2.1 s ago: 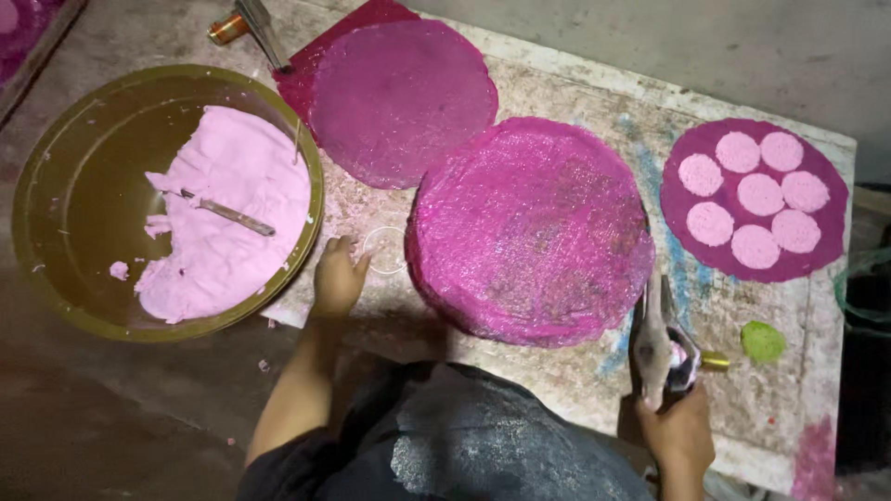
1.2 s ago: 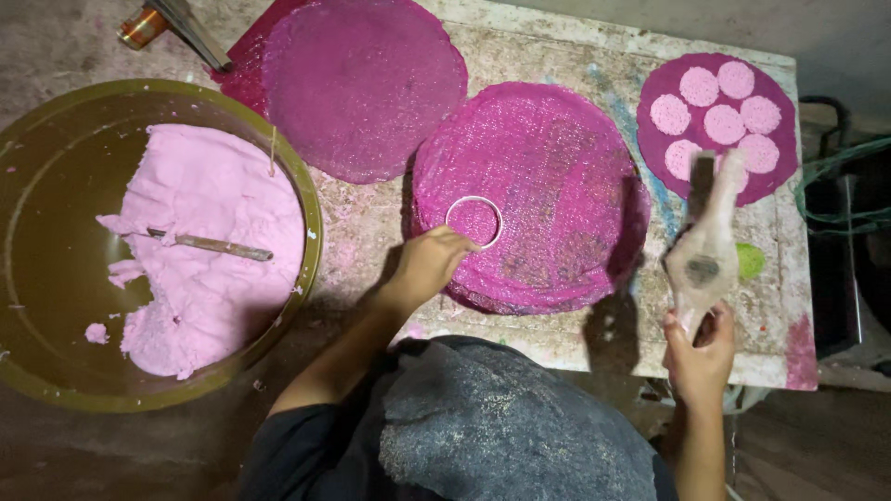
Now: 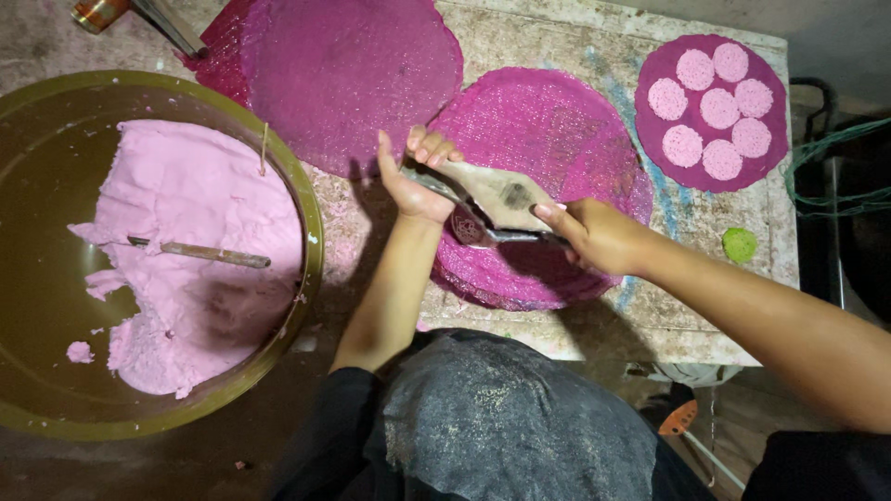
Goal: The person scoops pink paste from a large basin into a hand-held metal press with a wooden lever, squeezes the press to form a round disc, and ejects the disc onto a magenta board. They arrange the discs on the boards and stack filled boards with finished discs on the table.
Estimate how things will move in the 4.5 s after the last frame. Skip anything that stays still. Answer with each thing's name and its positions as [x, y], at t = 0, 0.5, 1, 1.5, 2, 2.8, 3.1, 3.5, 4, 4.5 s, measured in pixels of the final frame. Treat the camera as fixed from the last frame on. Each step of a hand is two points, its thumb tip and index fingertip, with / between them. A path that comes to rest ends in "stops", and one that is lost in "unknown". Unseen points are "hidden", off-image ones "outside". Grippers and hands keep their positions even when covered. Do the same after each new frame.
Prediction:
hand-held lever press with brass cylinder: [501, 202] [483, 185] [496, 180] [508, 176] [566, 163] [669, 203] [675, 206] [551, 262] [484, 422] [185, 317]
white ring mold: [476, 224] [476, 224] [476, 224] [476, 224] [476, 224] [476, 220] [481, 199] [504, 160] stops
left hand: [376, 126]/[410, 145] [349, 101]/[390, 128] [377, 97]/[409, 120] [420, 123]/[463, 135] [455, 214]/[461, 186] [482, 253]/[465, 178] [488, 236]/[463, 152] [539, 271]/[544, 246] [458, 375]/[462, 363] [162, 376]/[208, 320]
right hand: [540, 208]/[565, 247] [517, 201]/[530, 220] [533, 190]/[540, 204] [549, 193]/[558, 214] [600, 201]/[570, 219] [678, 257]/[628, 258] [681, 265]/[629, 266] [600, 323]/[608, 303] [565, 422]/[566, 369] [297, 179]/[257, 181]

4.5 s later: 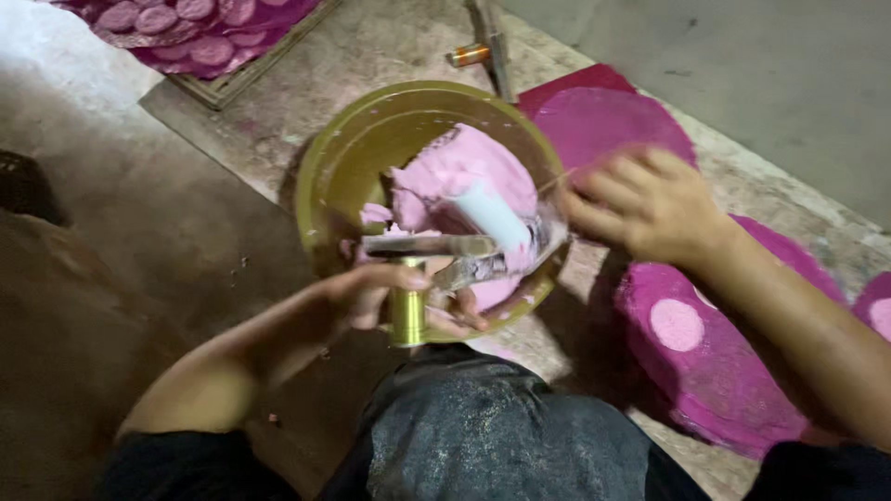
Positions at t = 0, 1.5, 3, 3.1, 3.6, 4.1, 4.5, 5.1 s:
hand-held lever press with brass cylinder: [445, 257] [345, 200] [405, 203] [378, 172] [336, 127] [397, 136] [408, 144] [419, 197]
narrow metal paste knife: hidden hidden [458, 224] [465, 194] [453, 199] [447, 229] [462, 214] [450, 225]
left hand: [408, 288]/[453, 269] [379, 214]/[358, 196] [412, 221]/[411, 216] [398, 193]/[389, 174] [362, 150]/[362, 138] [393, 161]/[393, 114] [411, 159]/[403, 119] [435, 237]/[427, 176]
right hand: [586, 207]/[567, 194] [457, 298]/[439, 275] [502, 250]/[463, 217] [523, 236]/[491, 195] [501, 257]/[475, 216] [469, 256]/[458, 221] [475, 231]/[471, 200] [483, 235]/[480, 229]

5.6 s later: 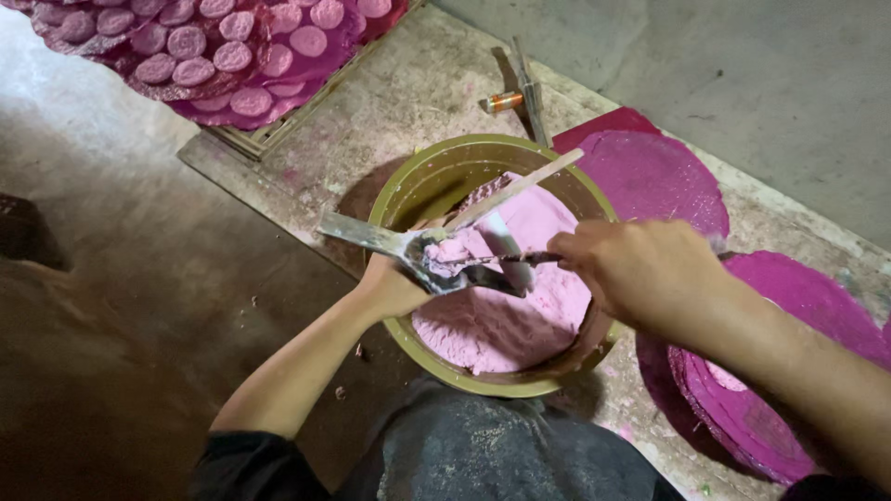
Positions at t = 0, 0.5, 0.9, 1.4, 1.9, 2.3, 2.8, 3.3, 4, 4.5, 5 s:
hand-held lever press with brass cylinder: [443, 248] [431, 242] [450, 252] [427, 198] [398, 158] [643, 306] [763, 475] [781, 431] outside [875, 479] [832, 400]
white ring mold: [765, 323] [765, 323] [765, 323] [765, 323] [765, 323] [765, 323] [765, 323] [765, 323] [765, 323] [727, 353] [728, 356]
narrow metal paste knife: [522, 257] [530, 252] [494, 275] [479, 282] [476, 283] [468, 295] [457, 310] stops
stack of round magenta mesh mats: [780, 365] [780, 365] [780, 365] [780, 365] [780, 365] [780, 365] [780, 365] [780, 365] [768, 361] [802, 357] [802, 357]
left hand: [455, 278]/[446, 230] [442, 267]/[444, 207] [466, 278]/[463, 229] [434, 228]/[414, 176] [405, 196]/[391, 162] [597, 366]/[612, 352] [715, 477]/[716, 450] [759, 443]/[760, 417] [657, 357]/[672, 305] [667, 379]/[690, 366] [780, 296]/[814, 285]
right hand: [581, 265]/[563, 258] [596, 280]/[582, 265] [508, 288]/[497, 267] [505, 311]/[487, 274] [497, 313]/[477, 280] [770, 287]/[693, 216] outside outside/[748, 474] outside/[820, 489] outside/[824, 480] outside/[795, 473]

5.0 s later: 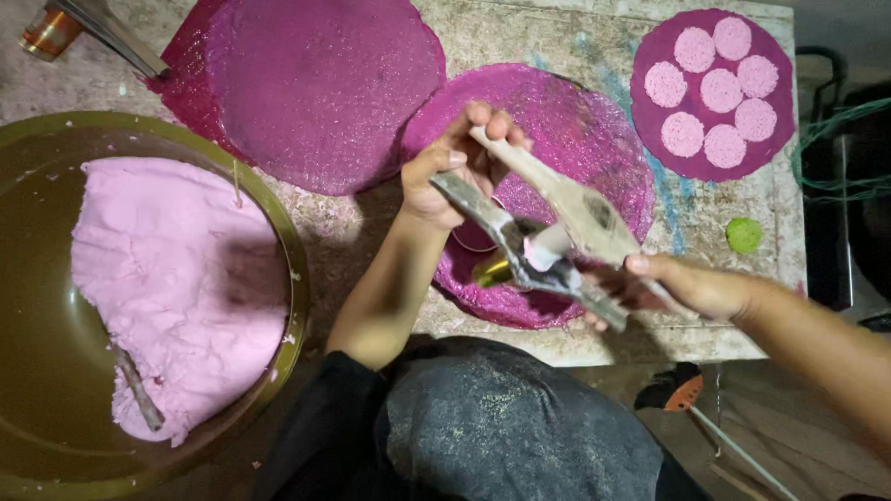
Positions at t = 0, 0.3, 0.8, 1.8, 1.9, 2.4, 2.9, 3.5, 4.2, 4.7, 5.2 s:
hand-held lever press with brass cylinder: [557, 234] [521, 200] [522, 196] [507, 186] [510, 179] [603, 201] [674, 212] [523, 183] [490, 133] [470, 141] [484, 120]
white ring mold: [477, 224] [477, 224] [477, 224] [477, 224] [477, 224] [479, 222] [471, 184] [464, 170] stops
left hand: [462, 160]/[484, 131] [405, 117]/[417, 106] [416, 116]/[433, 114] [406, 95]/[424, 99] [408, 97]/[424, 102] [475, 242]/[466, 172] [473, 216]/[454, 139] [397, 68]/[461, 62] [370, 66]/[399, 89] [344, 67]/[378, 91] [357, 44]/[392, 69]
right hand: [627, 261]/[577, 289] [585, 213]/[570, 267] [571, 220]/[584, 266] [551, 212]/[566, 253] [553, 211]/[560, 231] [647, 269]/[585, 237] [703, 277]/[642, 232] [579, 187]/[563, 233] [531, 148]/[553, 168] [508, 153]/[523, 175] [519, 133]/[531, 145]

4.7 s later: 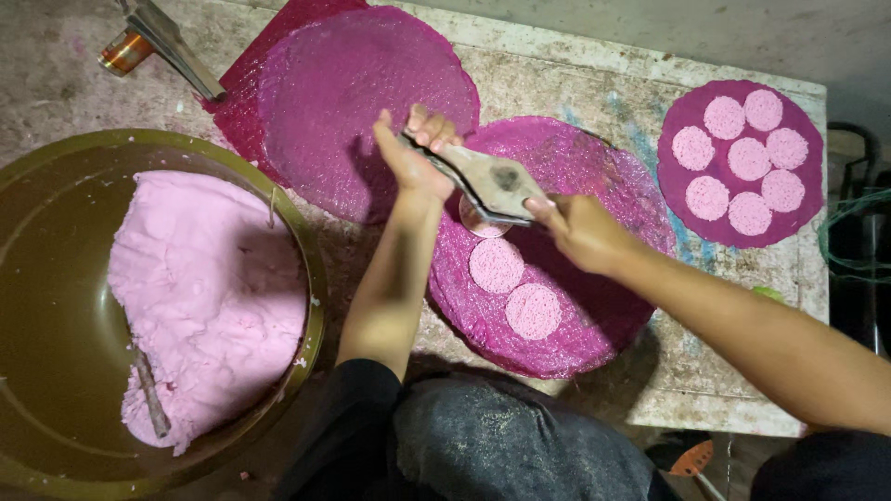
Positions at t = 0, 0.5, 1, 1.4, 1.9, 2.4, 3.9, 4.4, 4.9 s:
hand-held lever press with brass cylinder: [496, 184] [510, 166] [554, 164] [635, 204] [674, 206] [523, 448] [74, 349] [75, 356] [76, 357]
white ring mold: [486, 212] [486, 212] [482, 206] [479, 200] [546, 157] [548, 171] stops
narrow metal paste knife: [148, 390] [148, 390] [148, 390] [148, 390] [148, 390] [148, 390] hidden hidden [312, 356]
left hand: [384, 104]/[413, 130] [399, 85]/[429, 111] [482, 196]/[455, 162] [496, 222]/[457, 160] [582, 193]/[551, 95] [524, 466]/[555, 419] [134, 356]/[121, 355] [126, 355]/[108, 354] [130, 344]/[79, 338]
right hand: [531, 200]/[544, 220] [544, 181]/[554, 193] [596, 213]/[565, 213] [662, 263]/[617, 268] [678, 284]/[636, 279] [607, 479]/[592, 382] [191, 355]/[216, 312] [289, 327]/[227, 323] [387, 318]/[350, 314]

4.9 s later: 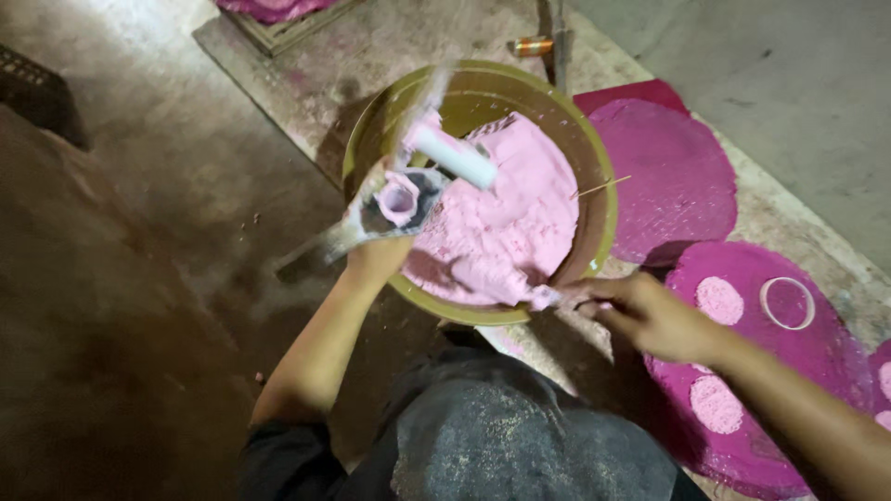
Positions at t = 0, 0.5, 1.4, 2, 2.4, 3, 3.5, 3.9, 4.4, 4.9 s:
hand-held lever press with brass cylinder: [404, 181] [474, 220] [463, 202] [459, 181] [431, 172] [438, 186] [452, 193] [424, 147] [419, 143] [527, 229]
narrow metal paste knife: [554, 295] [549, 275] [534, 223] [547, 202] [556, 190] [541, 190] [522, 199] [496, 224] [498, 221] hidden
left hand: [434, 198]/[420, 171] [486, 245]/[492, 215] [470, 215]/[479, 171] [479, 209]/[462, 145] [458, 196]/[452, 187] [461, 200]/[452, 160] [454, 212]/[455, 195] [446, 174]/[423, 127] [423, 174]/[393, 101] [499, 282]/[533, 266]
right hand: [594, 315]/[562, 293] [540, 260]/[525, 239] [576, 247]/[573, 231] [598, 228]/[588, 210] [613, 237]/[602, 219] [622, 238]/[600, 214] [547, 229]/[539, 216] [513, 253]/[497, 215] [510, 247]/[493, 210] [652, 202]/[640, 127]

